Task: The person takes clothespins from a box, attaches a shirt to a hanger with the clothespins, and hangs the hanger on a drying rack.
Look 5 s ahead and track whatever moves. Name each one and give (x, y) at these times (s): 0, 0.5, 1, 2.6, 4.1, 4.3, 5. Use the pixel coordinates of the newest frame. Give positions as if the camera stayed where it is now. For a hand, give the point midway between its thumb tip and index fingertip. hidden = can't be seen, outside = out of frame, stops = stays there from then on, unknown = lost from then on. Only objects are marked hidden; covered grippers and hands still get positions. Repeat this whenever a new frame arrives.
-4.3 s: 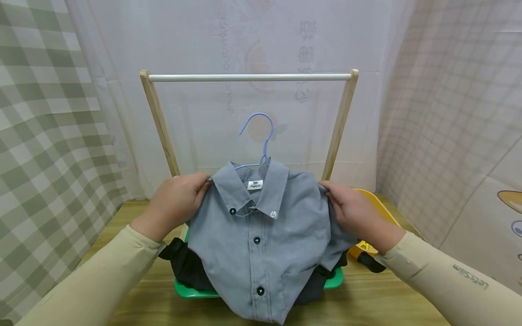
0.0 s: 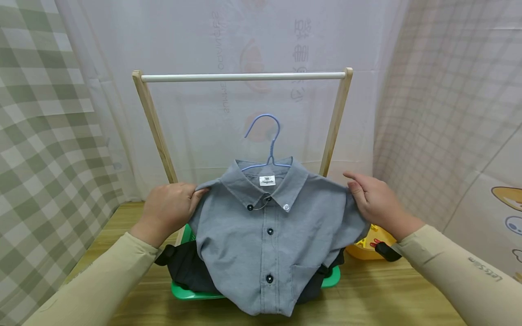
right hand: (353, 179) (366, 184) (360, 209) unknown

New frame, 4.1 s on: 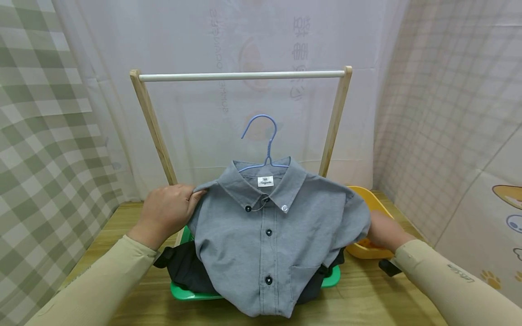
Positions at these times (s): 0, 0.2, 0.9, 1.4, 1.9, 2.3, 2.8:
red clothespin: hidden hidden (367, 185) (351, 172) (321, 168) (304, 169) (271, 171)
right hand: (365, 225) (368, 221) (368, 187) (348, 168) (324, 168) (308, 169) (275, 170)

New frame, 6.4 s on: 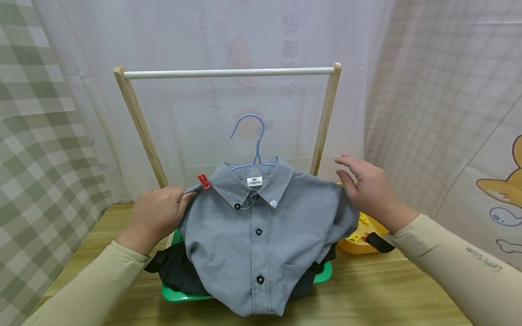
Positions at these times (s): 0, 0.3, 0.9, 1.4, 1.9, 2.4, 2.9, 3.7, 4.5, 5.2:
red clothespin: (366, 238) (366, 238) (366, 238) (367, 236) hidden hidden hidden (362, 205) (344, 174) (311, 167)
right hand: (343, 167) (358, 182) (367, 231) (374, 241) (371, 242) (373, 240) (374, 239) (368, 213) (351, 174) (324, 163)

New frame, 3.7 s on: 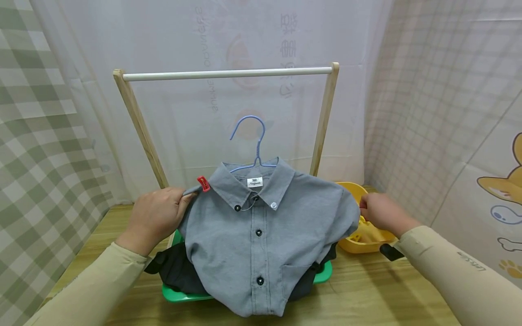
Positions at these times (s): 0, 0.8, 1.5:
red clothespin: (362, 205) (344, 174) (311, 168)
right hand: (369, 212) (351, 174) (323, 164)

